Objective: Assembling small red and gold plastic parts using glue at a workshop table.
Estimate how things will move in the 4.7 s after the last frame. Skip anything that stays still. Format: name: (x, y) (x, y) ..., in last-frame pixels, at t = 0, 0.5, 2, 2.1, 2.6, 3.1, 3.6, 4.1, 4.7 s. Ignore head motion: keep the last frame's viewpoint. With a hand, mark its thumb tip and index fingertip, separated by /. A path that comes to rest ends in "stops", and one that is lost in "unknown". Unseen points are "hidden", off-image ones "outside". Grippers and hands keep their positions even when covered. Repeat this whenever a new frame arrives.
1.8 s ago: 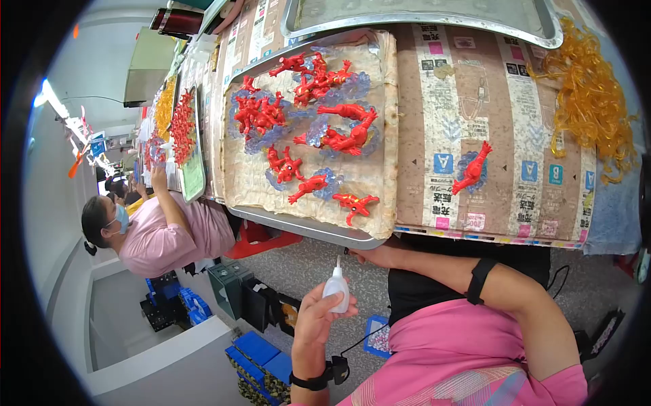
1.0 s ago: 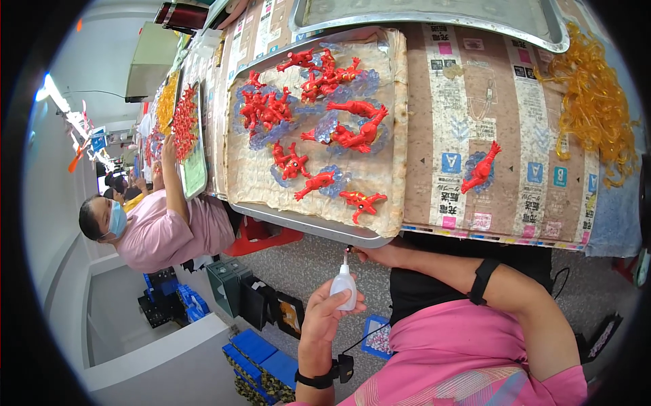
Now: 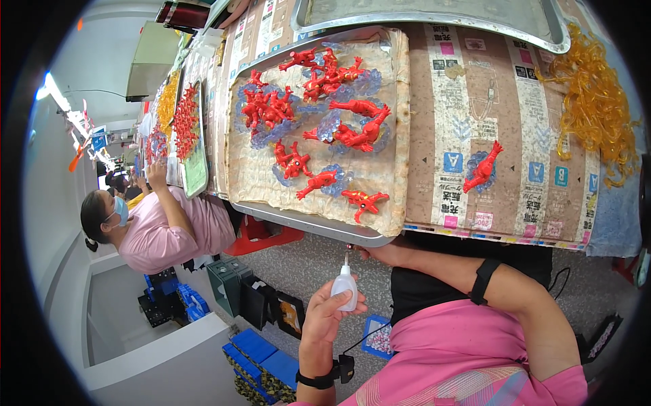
white plastic glue bottle: (345, 289) (345, 289) (342, 290) (342, 291) (329, 305) (330, 306) (332, 299) (342, 293) (343, 294)
right hand: (352, 239)/(354, 244) (352, 240)/(356, 248) (351, 240)/(357, 248) (351, 239)/(357, 246) (349, 240)/(357, 244) (350, 244)/(361, 251) (352, 245)/(365, 257) (355, 245)/(364, 257) (353, 240)/(359, 253)

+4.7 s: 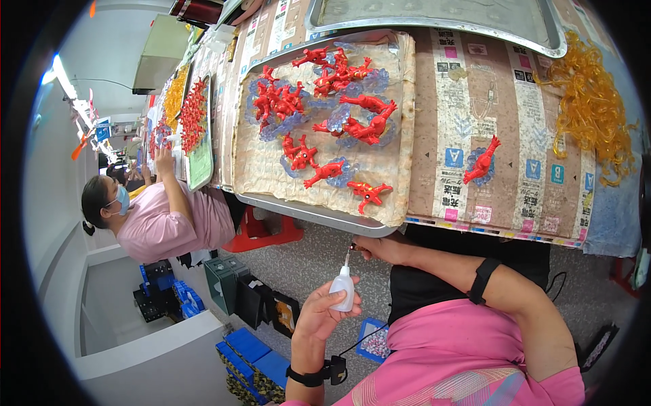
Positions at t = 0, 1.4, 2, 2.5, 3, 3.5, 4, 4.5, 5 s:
white plastic glue bottle: (342, 290) hidden (341, 292) (331, 291) (332, 294) (365, 286) (426, 294) (414, 277) (391, 266)
black and yellow lighter: (354, 247) (355, 250) (353, 248) (356, 245) (424, 249) (520, 248) (552, 265) (609, 182) (580, 34)
right hand: (354, 237)/(359, 251) (354, 241)/(361, 256) (354, 238)/(361, 252) (353, 239)/(363, 248) (348, 265)/(364, 267) (514, 274)/(508, 249) (546, 281)/(545, 267) (609, 212)/(614, 181) (585, 52)/(587, 45)

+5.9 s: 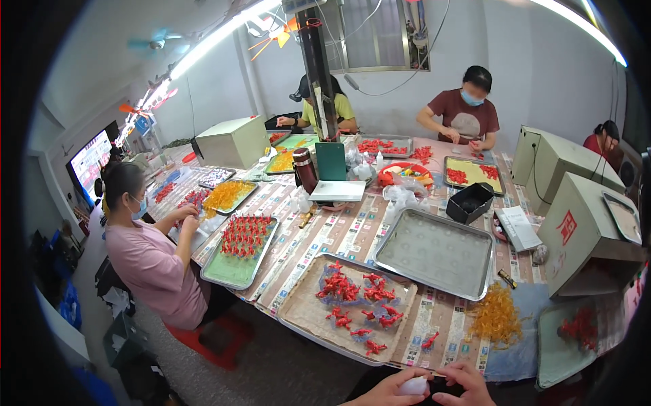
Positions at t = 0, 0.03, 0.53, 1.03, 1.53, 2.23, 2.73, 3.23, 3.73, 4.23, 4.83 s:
white plastic glue bottle: (413, 387) (415, 389) (413, 387) (442, 359) hidden hidden hidden hidden hidden hidden hidden
small translucent plastic bottle: (303, 203) (303, 203) (303, 203) (303, 203) (303, 203) (291, 210) (292, 218) (294, 220) (294, 217) stops
left hand: (426, 397)/(431, 379) (429, 399)/(434, 380) outside/(418, 375) (270, 240)/(269, 236) (290, 224)/(291, 212) (289, 223)/(289, 213) (286, 228)/(287, 225) (288, 226)/(289, 222) (296, 227)/(294, 218) (292, 228)/(291, 219) (286, 226)/(283, 216)
right hand: (435, 397)/(438, 375) (433, 398)/(436, 375) (418, 393)/(420, 380) (440, 374)/(440, 362) (455, 354)/(457, 348) (447, 348)/(451, 342) (445, 351)/(449, 346) (437, 353)/(439, 347) (438, 355)/(439, 346) (440, 356)/(441, 347) (443, 354)/(446, 348)

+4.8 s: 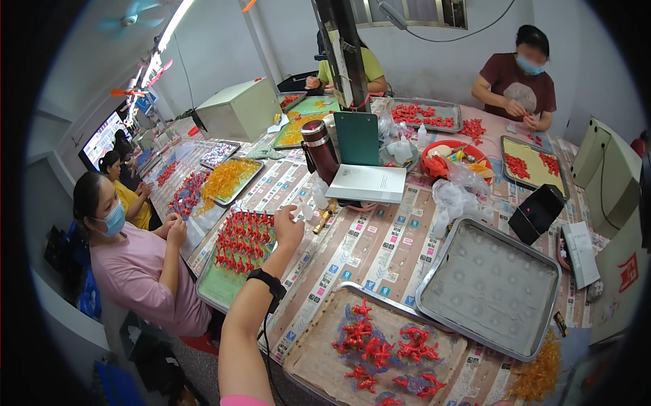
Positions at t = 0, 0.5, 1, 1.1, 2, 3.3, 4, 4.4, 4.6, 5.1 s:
left hand: (299, 222)/(295, 208) (303, 228)/(293, 214) (272, 359)/(272, 337) outside unknown
right hand: outside outside outside outside outside outside outside (511, 403)/(514, 403) (512, 404)/(516, 398) outside

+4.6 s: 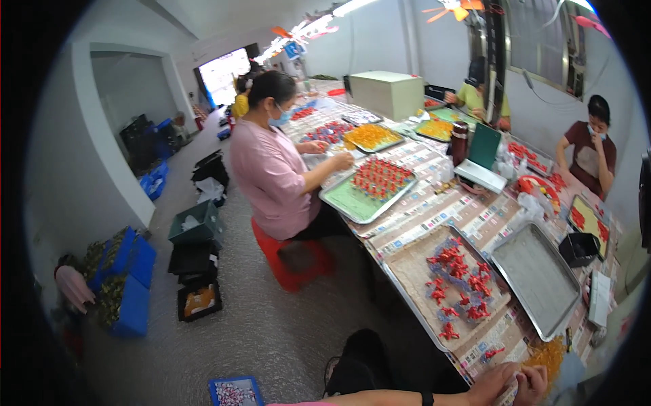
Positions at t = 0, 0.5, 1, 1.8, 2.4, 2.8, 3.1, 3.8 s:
left hand: (512, 383)/(516, 369) (498, 405)/(511, 376) (447, 391)/(466, 375) (233, 300)/(242, 299) (155, 283)/(158, 286) (154, 301)/(155, 302) (114, 307)/(116, 309) (120, 256)/(122, 257)
right hand: (520, 376)/(527, 368) outside/(514, 405) (461, 375)/(462, 368) (211, 244)/(215, 243) (173, 221)/(175, 223) (151, 258)/(154, 260) (192, 290)/(200, 289) (137, 237)/(140, 240)

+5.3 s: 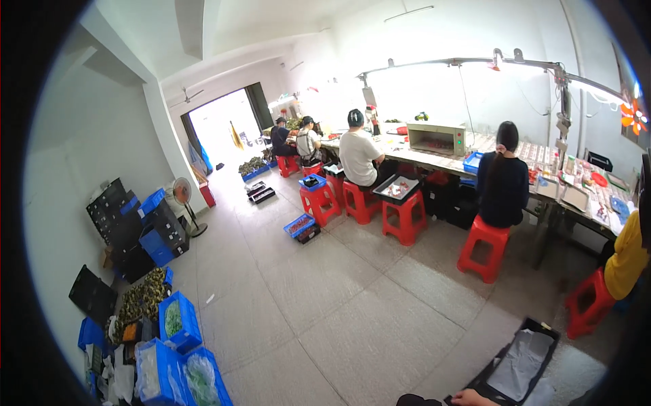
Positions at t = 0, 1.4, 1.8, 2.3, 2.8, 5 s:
left hand: (324, 400)/(322, 393) (268, 237)/(269, 240) (243, 240)/(243, 243) (236, 215)/(237, 217) (268, 176)/(270, 177) (318, 142)/(323, 141)
right hand: (452, 402)/(456, 400) (353, 259)/(356, 262) (311, 210)/(313, 212) (275, 194)/(276, 196) (288, 163)/(289, 164) (323, 130)/(328, 129)

